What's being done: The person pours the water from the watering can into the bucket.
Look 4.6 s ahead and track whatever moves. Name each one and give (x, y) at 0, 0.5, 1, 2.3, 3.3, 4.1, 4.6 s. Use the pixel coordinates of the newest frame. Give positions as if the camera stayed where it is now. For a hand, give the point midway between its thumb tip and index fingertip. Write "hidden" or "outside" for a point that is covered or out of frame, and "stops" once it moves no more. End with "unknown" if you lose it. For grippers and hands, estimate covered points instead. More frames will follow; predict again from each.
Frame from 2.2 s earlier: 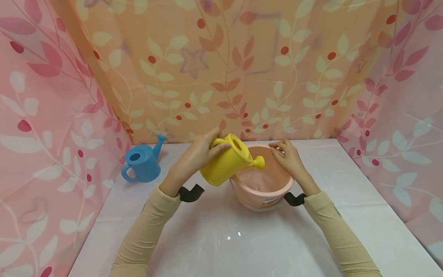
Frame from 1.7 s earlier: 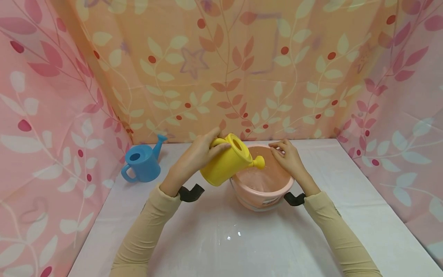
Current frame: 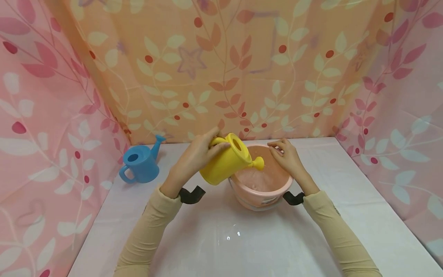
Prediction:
left hand: (225, 145) (226, 143) (226, 142) (221, 142) (221, 141) (220, 139) (219, 137)

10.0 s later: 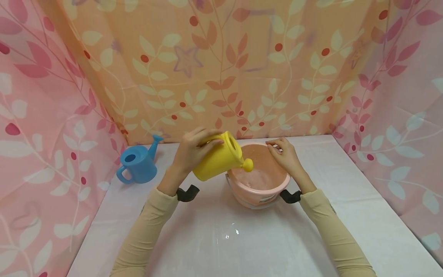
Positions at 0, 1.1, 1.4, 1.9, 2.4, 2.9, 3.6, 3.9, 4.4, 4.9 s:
left hand: (221, 140) (219, 140) (220, 140) (221, 139) (221, 140) (223, 139) (227, 138) (229, 138) stops

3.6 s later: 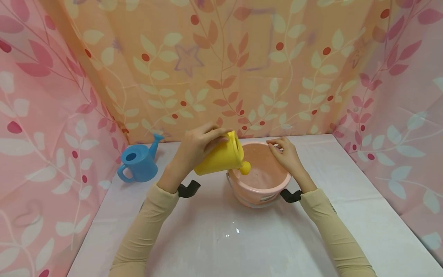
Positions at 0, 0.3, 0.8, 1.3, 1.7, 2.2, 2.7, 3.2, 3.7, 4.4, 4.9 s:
yellow watering can: (219, 154) (220, 153) (219, 153) (220, 152) (221, 152) (222, 151) (222, 151) (221, 151) (218, 151) (214, 153) (207, 155)
left hand: (228, 137) (229, 137) (230, 137) (233, 137) (233, 137) (235, 138) (237, 137) (235, 137) (231, 137) (224, 138) (211, 140)

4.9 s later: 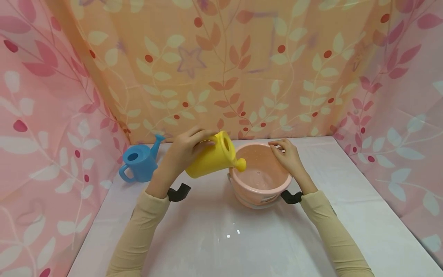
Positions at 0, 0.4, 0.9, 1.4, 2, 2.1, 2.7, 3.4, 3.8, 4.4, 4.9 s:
yellow watering can: (210, 155) (207, 158) (203, 162) (198, 165) (194, 166) (193, 166) (188, 166) (178, 168) (172, 171) (167, 172) (167, 173)
left hand: (214, 140) (207, 144) (195, 150) (187, 154) (177, 161) (176, 162) (171, 167) (163, 171) (157, 173) (152, 176) (152, 178)

